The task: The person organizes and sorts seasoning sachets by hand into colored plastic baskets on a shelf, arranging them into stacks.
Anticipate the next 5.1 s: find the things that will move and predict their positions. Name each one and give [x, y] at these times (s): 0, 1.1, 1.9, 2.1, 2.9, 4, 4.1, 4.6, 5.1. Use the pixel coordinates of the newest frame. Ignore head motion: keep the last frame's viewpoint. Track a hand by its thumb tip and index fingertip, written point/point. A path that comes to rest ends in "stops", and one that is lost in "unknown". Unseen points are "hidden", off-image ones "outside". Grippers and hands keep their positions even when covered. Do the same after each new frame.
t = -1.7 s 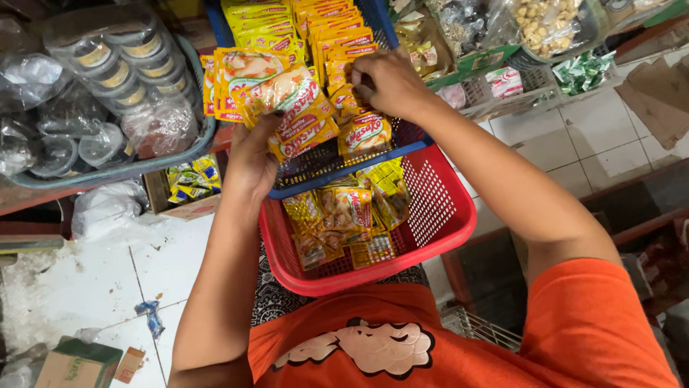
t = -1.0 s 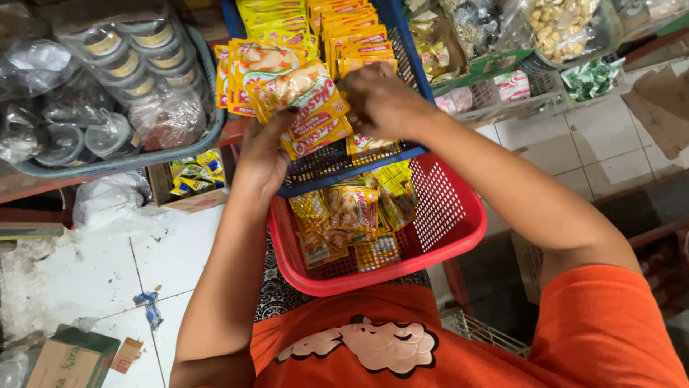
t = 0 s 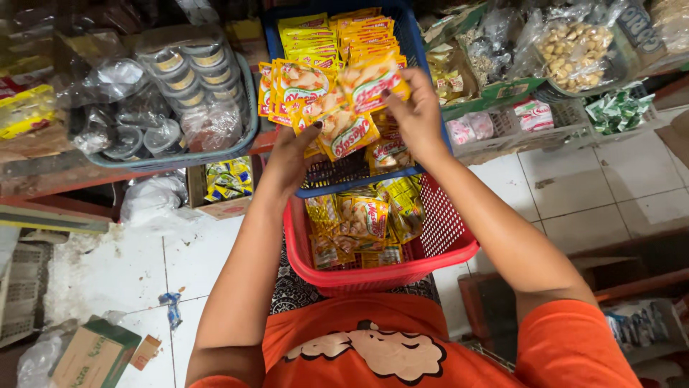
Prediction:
blue plastic basket: [347, 95] [347, 95] [335, 96] [328, 98] [321, 82] [331, 98] [329, 106] stops
red plastic basket: [377, 216] [377, 216] [377, 216] [377, 216] [377, 216] [377, 216] [377, 216] [362, 213] [337, 223]
bunch of orange seasoning sachets: [336, 106] [337, 130] [349, 122] [347, 116] [334, 194] [332, 248] stops
left hand: [314, 126]/[315, 113] [295, 152]/[306, 137] [266, 134]/[291, 126] [264, 135]/[296, 133] [247, 133]/[292, 128] [273, 155]/[241, 116] [266, 162]/[235, 128] [274, 170]/[267, 153] [284, 175]/[279, 159]
right hand: [381, 98]/[388, 80] [317, 160]/[311, 119] [341, 142]/[332, 100] [343, 134]/[339, 94] [362, 178]/[330, 144] [409, 134]/[408, 100] [402, 133]/[401, 99] [393, 131]/[387, 106] [376, 140]/[368, 114]

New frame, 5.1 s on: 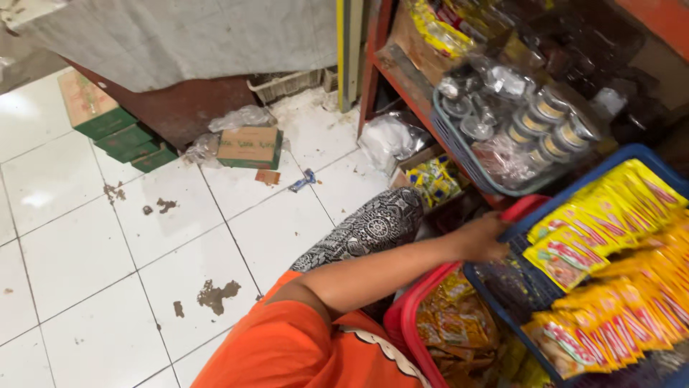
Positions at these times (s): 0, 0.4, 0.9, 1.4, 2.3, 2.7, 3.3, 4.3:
blue plastic basket: [614, 275] [621, 236] [578, 223] [531, 206] [498, 206] [527, 229] [537, 234] [554, 242]
red plastic basket: [479, 323] [499, 328] [524, 361] [477, 333] [456, 348] [452, 344] [446, 299] [452, 327]
left hand: [504, 252]/[515, 239] [500, 233]/[514, 212] [478, 228]/[492, 212] [431, 218]/[442, 192] [402, 230]/[407, 200] [436, 218]/[442, 202] [464, 206]/[470, 195] [471, 237]/[462, 181]
right hand: [603, 342]/[635, 325] [620, 352]/[662, 330] [611, 327]/[646, 292] [563, 304]/[588, 270] [536, 301]/[554, 264] [545, 320]/[572, 292] [547, 318]/[569, 299] [550, 319]/[573, 299]

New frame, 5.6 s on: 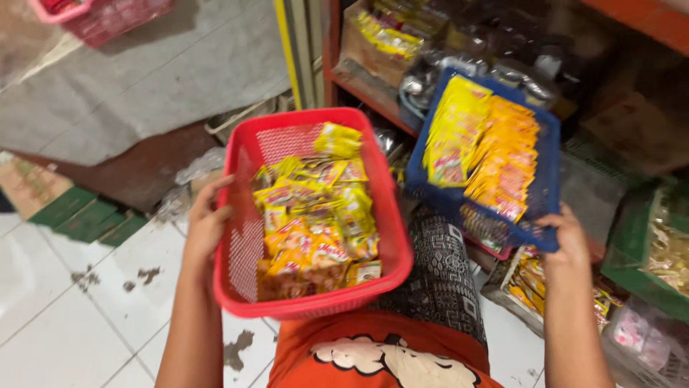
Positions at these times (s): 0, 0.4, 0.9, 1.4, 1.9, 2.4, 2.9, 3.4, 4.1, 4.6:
blue plastic basket: [484, 156] [478, 207] [452, 229] [449, 223] [462, 222] [447, 223] [436, 218] [444, 231] [440, 229] [429, 212]
red plastic basket: [310, 213] [305, 207] [292, 182] [287, 174] [300, 177] [285, 190] [258, 198] [276, 195] [280, 211] [281, 185]
left hand: [232, 212]/[234, 180] [232, 208]/[234, 177] [224, 166]/[232, 137] [223, 155]/[232, 129] [235, 163]/[244, 137] [214, 182]/[223, 155] [179, 198]/[177, 171] [206, 197]/[213, 172] [229, 203]/[240, 178] [225, 178]/[239, 156]
right hand: [542, 221]/[543, 197] [523, 284]/[536, 250] [489, 306]/[501, 272] [489, 301]/[503, 267] [501, 300]/[514, 270] [492, 294]/[502, 260] [480, 286]/[492, 255] [490, 293]/[502, 262] [485, 295]/[497, 262] [470, 276]/[491, 245]

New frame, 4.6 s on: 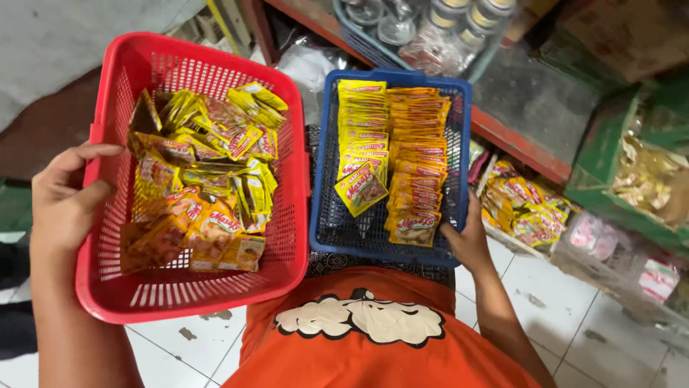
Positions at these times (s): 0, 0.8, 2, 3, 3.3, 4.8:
blue plastic basket: [391, 167] [397, 185] [397, 185] [397, 185] [397, 185] [412, 195]
red plastic basket: [196, 178] [206, 181] [195, 198] [195, 200] [231, 215] [204, 119]
stack of yellow seasoning sachets: [258, 105] [258, 105] [258, 105] [276, 118] [442, 208] [442, 220]
single yellow seasoning sachet: [362, 189] [354, 183] [356, 173] [362, 176] stops
left hand: [110, 190]/[116, 156] [121, 175]/[134, 142] [134, 194]/[145, 158] [141, 193]/[142, 151] [182, 189]/[165, 154] [159, 143]/[156, 135]
right hand: [445, 225]/[465, 186] [353, 176]/[340, 167] [330, 149]/[333, 121] [300, 126]/[295, 99] [452, 216]/[455, 186] [458, 235]/[469, 215]

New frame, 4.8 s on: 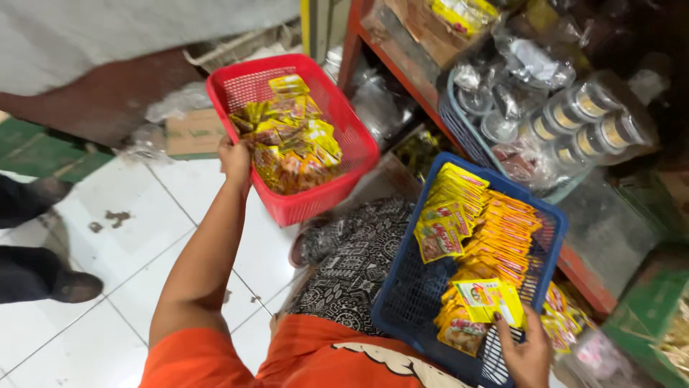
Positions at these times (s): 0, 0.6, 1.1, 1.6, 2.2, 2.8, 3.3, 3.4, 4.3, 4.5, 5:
blue plastic basket: [472, 269] [455, 261] [446, 269] [440, 246] [449, 243] stops
red plastic basket: [291, 135] [279, 140] [292, 150] [329, 170] stops
stack of yellow seasoning sachets: [490, 301] [473, 314] [465, 305] [467, 278] [465, 241] [443, 237] [430, 222] [428, 222] [422, 205] [415, 201] [410, 196]
left hand: [244, 142]/[244, 135] [260, 145]/[251, 147] [292, 167]/[285, 161] [384, 216]/[389, 181] [432, 263]/[434, 204] [419, 249]/[435, 203] [409, 220]/[421, 204] [408, 218]/[419, 202] [396, 200]/[401, 187] [390, 196]/[395, 183] [387, 196]/[387, 181]
right hand: [500, 320]/[516, 305] [482, 311]/[495, 294] [477, 324]/[497, 307] [475, 293]/[494, 281] [466, 254]/[479, 238] [454, 248]/[472, 200] [448, 226]/[453, 204] [453, 226]/[456, 207] [467, 225]/[474, 207] [463, 233]/[471, 210] [462, 228]/[469, 213]

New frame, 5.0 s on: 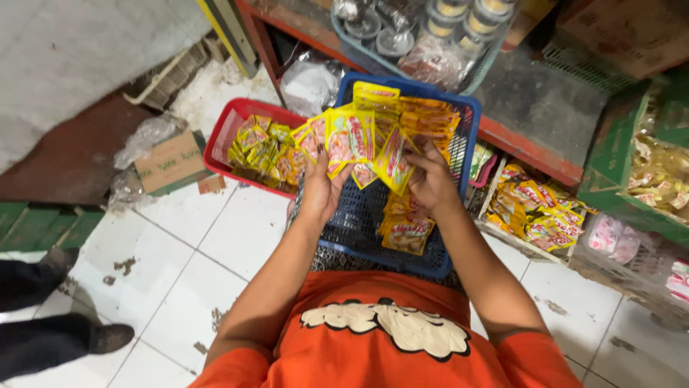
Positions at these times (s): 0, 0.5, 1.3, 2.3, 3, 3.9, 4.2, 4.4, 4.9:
stack of yellow seasoning sachets: [350, 142] [348, 144] [349, 139] [379, 169] [367, 153] [361, 154] [367, 152] [351, 156] [359, 159]
left hand: [326, 151]/[325, 136] [328, 159]/[318, 143] [327, 159]/[321, 141] [352, 165]/[374, 163] [352, 169]/[353, 150] [355, 172]/[350, 154] [352, 171]/[346, 154] [345, 169]/[338, 151] [334, 163]/[337, 150]
right hand: [410, 155]/[412, 139] [387, 161]/[386, 153] [379, 162]/[380, 149] [394, 164]/[396, 148] [393, 157]/[393, 144] [382, 168]/[382, 153] [401, 163]/[402, 152] [421, 154]/[425, 145] [386, 169]/[386, 150]

